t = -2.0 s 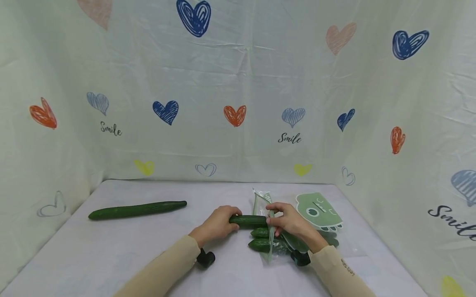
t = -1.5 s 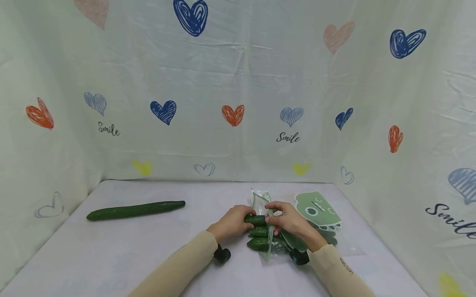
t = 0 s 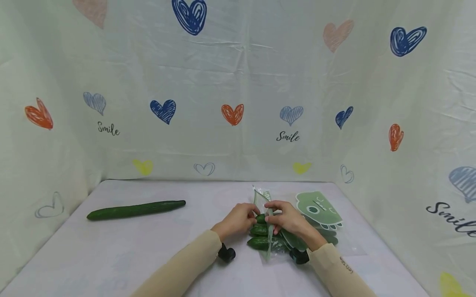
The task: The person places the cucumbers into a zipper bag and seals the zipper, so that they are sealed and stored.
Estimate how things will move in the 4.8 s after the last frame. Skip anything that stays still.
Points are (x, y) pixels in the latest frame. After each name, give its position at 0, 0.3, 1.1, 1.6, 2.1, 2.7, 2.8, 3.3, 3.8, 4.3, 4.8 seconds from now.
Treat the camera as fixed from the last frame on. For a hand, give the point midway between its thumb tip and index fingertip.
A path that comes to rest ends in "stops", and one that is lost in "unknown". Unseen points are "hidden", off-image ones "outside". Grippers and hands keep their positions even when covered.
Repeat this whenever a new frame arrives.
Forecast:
green cucumber: (136, 210) (136, 210) (136, 210) (136, 210) (136, 210) (136, 209) (136, 210) (136, 210) (147, 211) (198, 212) (231, 215)
left hand: (256, 221) (261, 221) (258, 223) (222, 224) (168, 214) (136, 212) (133, 212) (129, 213) (142, 214) (192, 215) (226, 219)

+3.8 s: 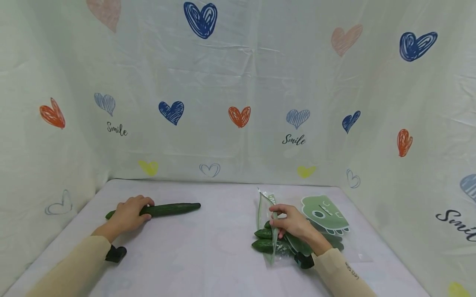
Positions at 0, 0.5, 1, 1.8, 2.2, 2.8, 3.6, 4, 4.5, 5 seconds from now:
green cucumber: (153, 211) (203, 213) (236, 217) (258, 216) (261, 216) (259, 217) (279, 215) (291, 216) stops
left hand: (148, 214) (197, 215) (231, 221) (252, 217) (247, 219) (221, 221) (246, 216) (258, 216) (250, 218) (254, 218)

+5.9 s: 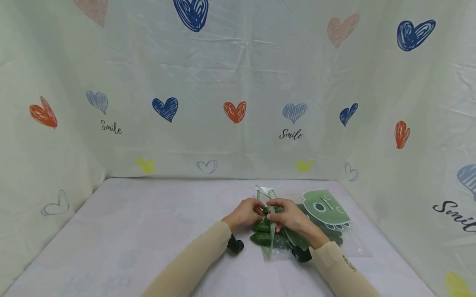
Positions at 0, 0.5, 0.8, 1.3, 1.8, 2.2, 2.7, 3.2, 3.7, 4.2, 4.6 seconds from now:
green cucumber: (295, 240) (295, 240) (295, 240) (295, 240) (295, 240) (295, 240) (296, 241) (297, 240) (305, 240) stops
left hand: (262, 216) (254, 225) (253, 231) (258, 230) (263, 230) (261, 230) (251, 241) (252, 241) (260, 238) (264, 240) (261, 243)

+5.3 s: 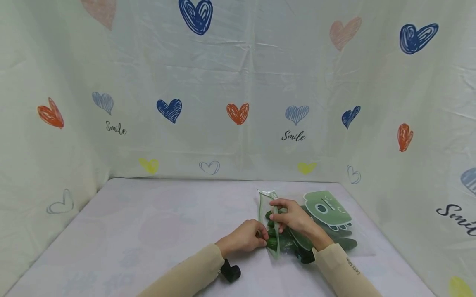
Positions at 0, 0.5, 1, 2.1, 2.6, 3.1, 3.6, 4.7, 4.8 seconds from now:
left hand: (265, 246) (268, 245) (267, 246) (266, 236) (268, 235) (269, 235) (254, 220) (255, 199) (256, 198)
right hand: (268, 212) (269, 212) (269, 212) (268, 212) (268, 211) (269, 212) (267, 215) (263, 187) (263, 187)

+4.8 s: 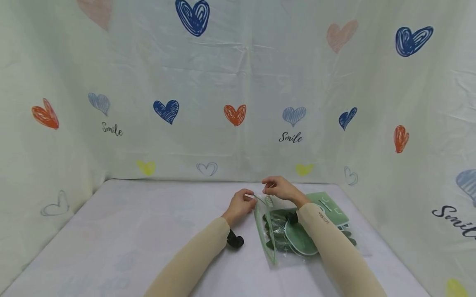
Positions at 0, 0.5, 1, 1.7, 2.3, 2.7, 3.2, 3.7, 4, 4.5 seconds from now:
left hand: (253, 199) (255, 196) (255, 198) (256, 195) (258, 199) (260, 208) (259, 223) (259, 224) (259, 226) (262, 239)

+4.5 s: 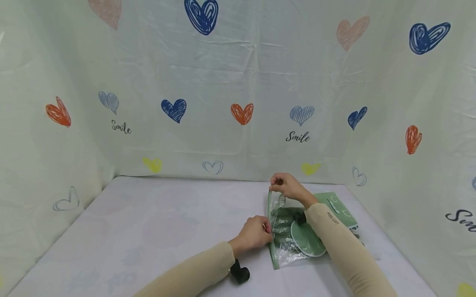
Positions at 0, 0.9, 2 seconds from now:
left hand: (268, 239) (270, 251) (272, 266)

